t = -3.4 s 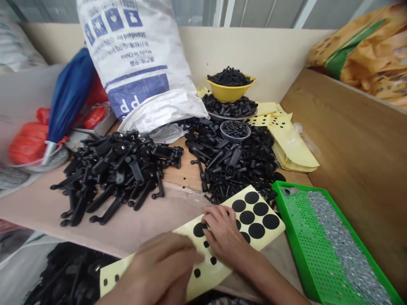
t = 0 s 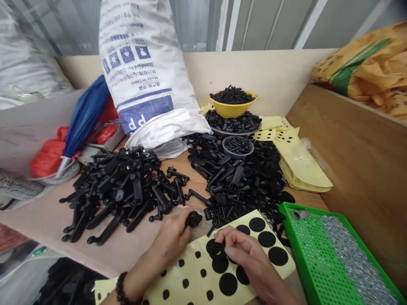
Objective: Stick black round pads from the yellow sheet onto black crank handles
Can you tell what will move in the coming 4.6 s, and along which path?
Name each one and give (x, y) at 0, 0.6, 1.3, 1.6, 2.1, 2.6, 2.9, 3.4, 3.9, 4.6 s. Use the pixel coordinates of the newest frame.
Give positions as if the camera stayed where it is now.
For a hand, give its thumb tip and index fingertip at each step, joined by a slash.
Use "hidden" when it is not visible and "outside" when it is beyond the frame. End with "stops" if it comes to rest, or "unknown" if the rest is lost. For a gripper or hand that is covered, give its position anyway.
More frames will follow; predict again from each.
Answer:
black crank handle: (190, 222) (203, 243) (203, 249) (203, 250) (204, 252) (203, 252) (205, 251) (203, 249) (191, 258) hidden
black round pad: (214, 247) (215, 245) (212, 248) (212, 249) (211, 250) (211, 251) (211, 250) (209, 249) (198, 257) hidden
left hand: (185, 228)/(198, 216) (202, 246)/(214, 236) (203, 241)/(215, 239) (203, 241)/(215, 247) (205, 243)/(215, 251) (206, 245)/(216, 252) (211, 250)/(218, 250) (208, 249)/(212, 246) (198, 264)/(205, 254) (93, 294)/(94, 272)
right hand: (226, 249)/(231, 256) (223, 247)/(229, 252) (221, 247)/(226, 253) (220, 248)/(226, 254) (218, 248)/(225, 255) (217, 248)/(224, 255) (217, 249)/(224, 256) (217, 249)/(218, 253) (212, 251)/(209, 251) (213, 260)/(208, 258)

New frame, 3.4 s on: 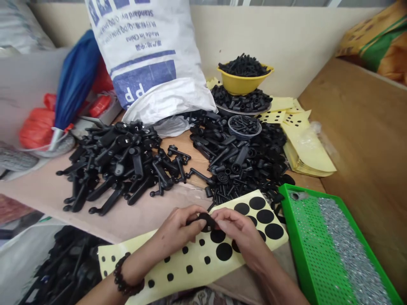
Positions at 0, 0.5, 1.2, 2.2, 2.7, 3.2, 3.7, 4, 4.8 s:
black crank handle: (202, 221) (190, 229) hidden hidden hidden hidden hidden hidden hidden
black crank handle: hidden hidden hidden hidden (150, 174) (150, 174) (176, 173) (191, 210) (200, 222)
black round pad: (208, 221) (197, 228) hidden hidden hidden hidden hidden hidden hidden
black round pad: hidden hidden (201, 230) (201, 230) (200, 234) (195, 246) (200, 238) (219, 223) (207, 223)
left hand: (207, 221)/(211, 219) (198, 234)/(203, 226) (94, 258)/(95, 239) (203, 247)/(205, 233) (203, 248)/(205, 234) (159, 190)/(167, 178) (174, 183)/(176, 175) (199, 207)/(199, 200) (203, 231)/(214, 215)
right hand: (216, 221)/(216, 225) (212, 223)/(207, 223) (211, 231)/(206, 229) (214, 229)/(210, 232) (212, 229)/(210, 239) (211, 241)/(208, 248) (212, 234)/(214, 241) (228, 221)/(232, 230) (215, 222)/(220, 229)

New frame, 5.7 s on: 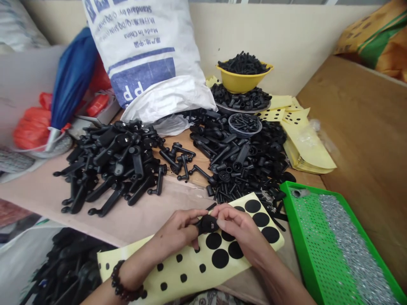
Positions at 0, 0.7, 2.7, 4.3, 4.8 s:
left hand: (203, 231)/(216, 217) (207, 227)/(215, 215) (204, 281)/(201, 270) (156, 219)/(163, 211) (154, 201)/(155, 189)
right hand: (216, 221)/(222, 228) (216, 222)/(221, 229) (217, 250)/(211, 240) unknown

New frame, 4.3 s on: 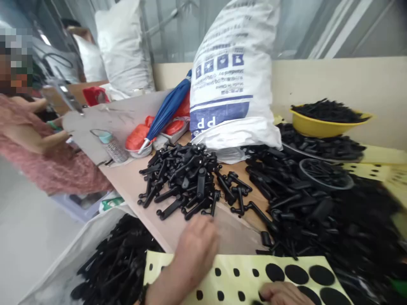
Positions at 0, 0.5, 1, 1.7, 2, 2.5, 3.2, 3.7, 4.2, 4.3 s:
black crank handle: hidden (213, 210) (265, 264) (263, 276) (264, 278) (266, 278) (262, 274) (262, 287) hidden hidden
black round pad: hidden hidden (281, 271) (276, 278) (277, 279) (276, 280) (270, 279) (266, 289) hidden hidden
left hand: (217, 239)/(223, 233) (215, 219)/(214, 206) (281, 284)/(278, 261) (255, 264)/(264, 258) (259, 269)/(274, 262) (277, 279)/(287, 290) (272, 273)/(266, 273) outside/(272, 287) (179, 272)/(179, 249) (191, 282)/(194, 261)

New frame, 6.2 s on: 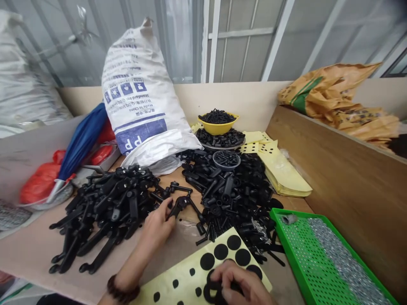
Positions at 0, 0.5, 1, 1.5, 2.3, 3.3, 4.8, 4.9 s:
black crank handle: (177, 207) (205, 271) (206, 272) (208, 277) (206, 280) (197, 274) hidden hidden
black round pad: (213, 291) (216, 270) (214, 274) (215, 277) (214, 278) (206, 271) hidden hidden
left hand: (173, 218)/(175, 201) (207, 281)/(209, 265) (213, 279)/(214, 266) (209, 281)/(216, 267) (207, 283)/(215, 269) (199, 276)/(204, 262) outside outside
right hand: (224, 285)/(228, 293) (225, 268)/(233, 277) (221, 271)/(229, 281) (221, 274)/(229, 283) (218, 276)/(228, 285) (221, 262)/(215, 264) outside outside

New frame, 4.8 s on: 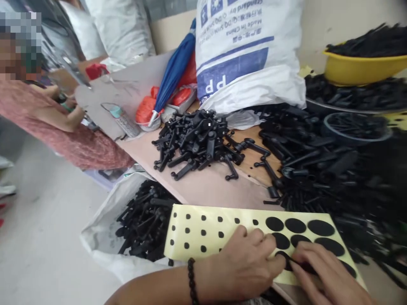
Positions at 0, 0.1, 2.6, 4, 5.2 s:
black crank handle: hidden hidden (272, 150) (296, 213) (290, 220)
black round pad: hidden hidden (306, 235) (314, 220) (301, 222)
left hand: (276, 268)/(274, 260) (273, 264)/(276, 255) (263, 148)/(273, 152) (310, 222)/(299, 212) (299, 215)/(301, 222)
right hand: (299, 263)/(292, 253) (299, 258)/(292, 254) (325, 245)/(331, 248) (334, 228)/(336, 237) (315, 225)/(321, 236)

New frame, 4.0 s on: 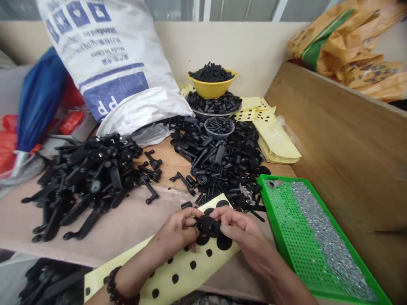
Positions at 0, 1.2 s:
black crank handle: (202, 225) (199, 235)
left hand: (208, 231)/(206, 221) (202, 228)/(209, 230)
right hand: (221, 228)/(226, 233) (212, 232)/(220, 237)

